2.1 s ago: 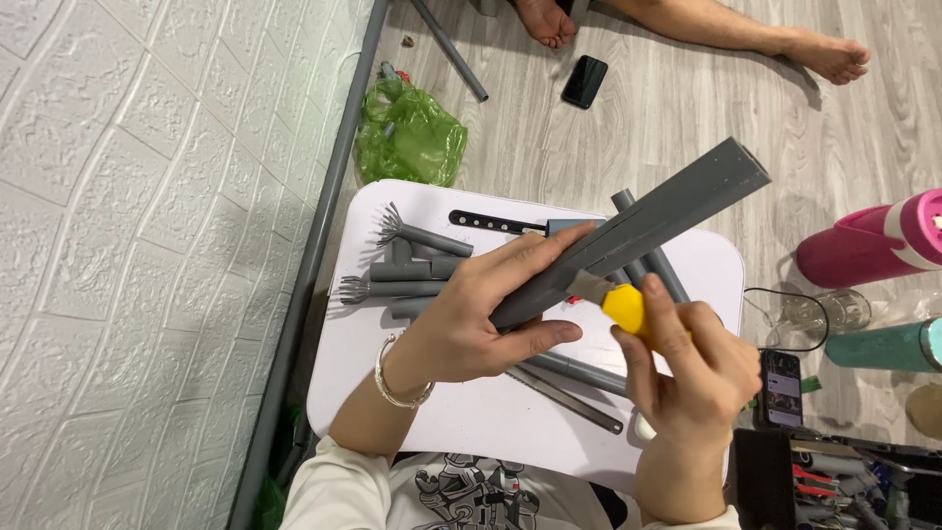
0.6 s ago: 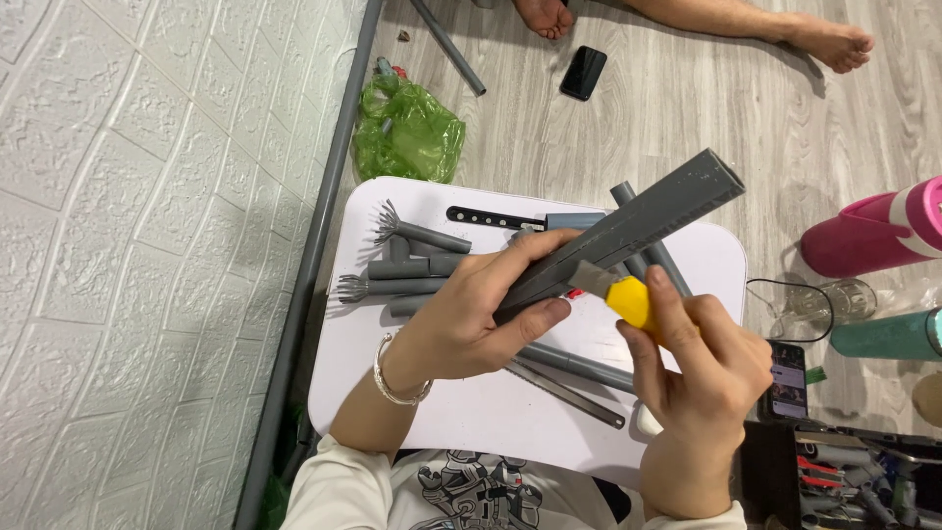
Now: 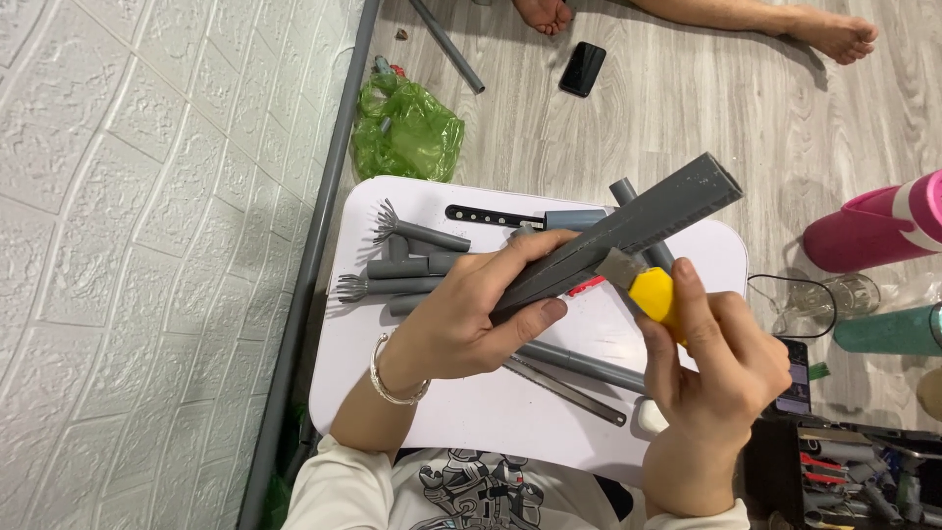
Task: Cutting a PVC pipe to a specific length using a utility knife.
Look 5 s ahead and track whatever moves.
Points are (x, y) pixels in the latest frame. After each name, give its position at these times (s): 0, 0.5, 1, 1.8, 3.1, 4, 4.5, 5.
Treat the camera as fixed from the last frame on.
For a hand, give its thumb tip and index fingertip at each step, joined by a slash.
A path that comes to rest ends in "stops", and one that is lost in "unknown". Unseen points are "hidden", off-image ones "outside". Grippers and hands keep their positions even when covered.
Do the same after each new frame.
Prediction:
wide gray PVC pipe with slit: (618, 237) (616, 238) (617, 239) (622, 230) (616, 227) (610, 222) (606, 214) (625, 232)
yellow utility knife: (658, 297) (646, 299) (677, 292) (641, 297) (602, 317) (644, 315) (604, 314) (602, 318)
left hand: (560, 307)/(576, 237) (562, 307)/(577, 237) (559, 308)/(578, 241) (537, 302)/(579, 237) (568, 327)/(570, 229) (549, 308)/(572, 247) (554, 339)/(565, 202) (574, 337)/(577, 230)
right hand: (650, 301)/(684, 262) (642, 305)/(670, 265) (670, 299)/(707, 259) (630, 305)/(661, 263) (594, 316)/(618, 283) (636, 309)/(674, 278) (600, 325)/(617, 280) (592, 315)/(618, 284)

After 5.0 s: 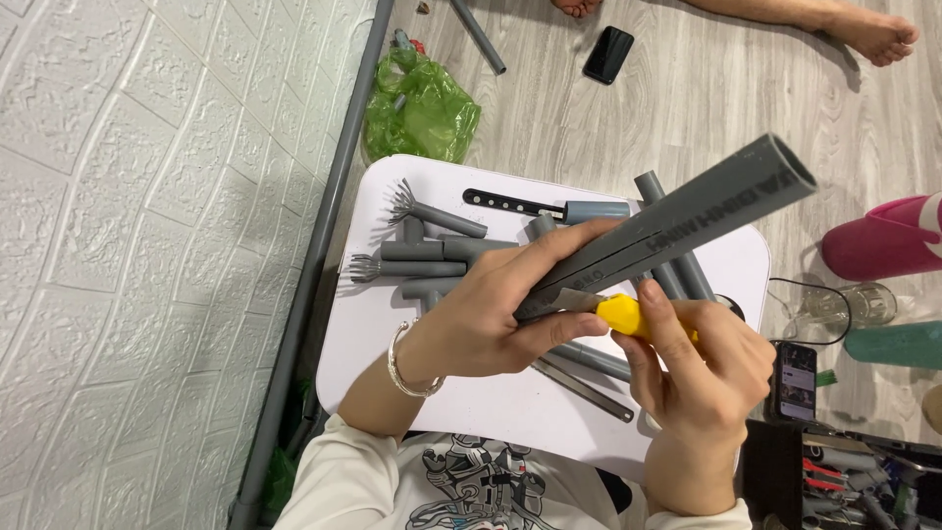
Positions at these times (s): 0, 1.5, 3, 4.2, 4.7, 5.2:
wide gray PVC pipe with slit: (665, 230) (656, 214) (668, 239) (660, 239) (657, 240) (657, 247)
yellow utility knife: (626, 317) (619, 316) (683, 301) (636, 311) (641, 312) (647, 316)
left hand: (602, 334)/(614, 224) (601, 335)/(609, 215) (601, 311)/(615, 223) (597, 308)/(604, 234) (599, 313)/(603, 237) (607, 319)/(605, 245)
right hand: (615, 313)/(646, 283) (608, 313)/(641, 279) (680, 297)/(720, 269) (625, 307)/(664, 278) (630, 308)/(668, 280) (637, 308)/(675, 284)

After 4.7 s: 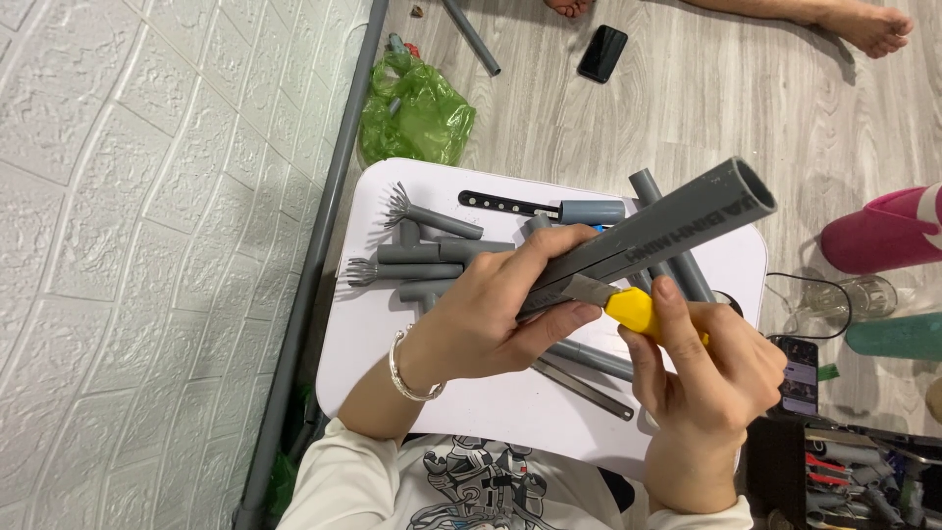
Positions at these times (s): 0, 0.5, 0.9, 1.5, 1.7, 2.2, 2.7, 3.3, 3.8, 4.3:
wide gray PVC pipe with slit: (648, 238) (648, 245) (648, 240) (643, 234) (648, 238) (647, 238) (651, 214) (655, 200) (656, 215) (660, 227)
yellow utility knife: (636, 311) (642, 314) (638, 311) (625, 311) (668, 304) (678, 300) (647, 301) (635, 306) (618, 313) (659, 303)
left hand: (592, 312)/(595, 236) (601, 318)/(596, 244) (599, 316)/(595, 244) (605, 324)/(593, 244) (609, 331)/(597, 244) (606, 325)/(593, 235) (551, 324)/(599, 208) (578, 311)/(591, 198) (587, 335)/(595, 206) (591, 337)/(605, 213)
right hand: (625, 306)/(661, 278) (632, 307)/(669, 282) (630, 307)/(666, 280) (618, 308)/(649, 279) (664, 299)/(703, 271) (677, 299)/(715, 268) (637, 302)/(671, 267) (627, 303)/(660, 268) (612, 314)/(639, 279) (650, 302)/(692, 268)

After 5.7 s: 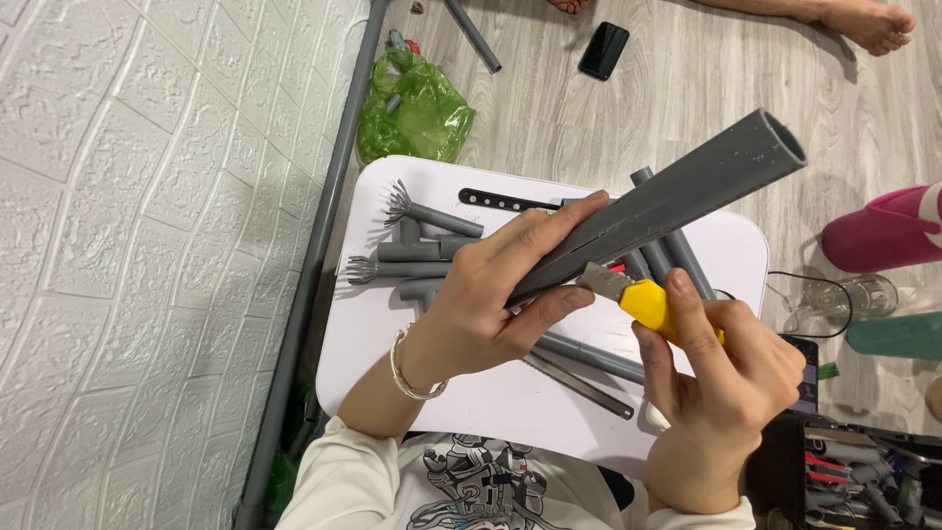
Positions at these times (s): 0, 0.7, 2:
wide gray PVC pipe with slit: (656, 209) (647, 216) (654, 232)
left hand: (596, 300)/(597, 201) (592, 302)/(586, 218) (606, 317)/(600, 216)

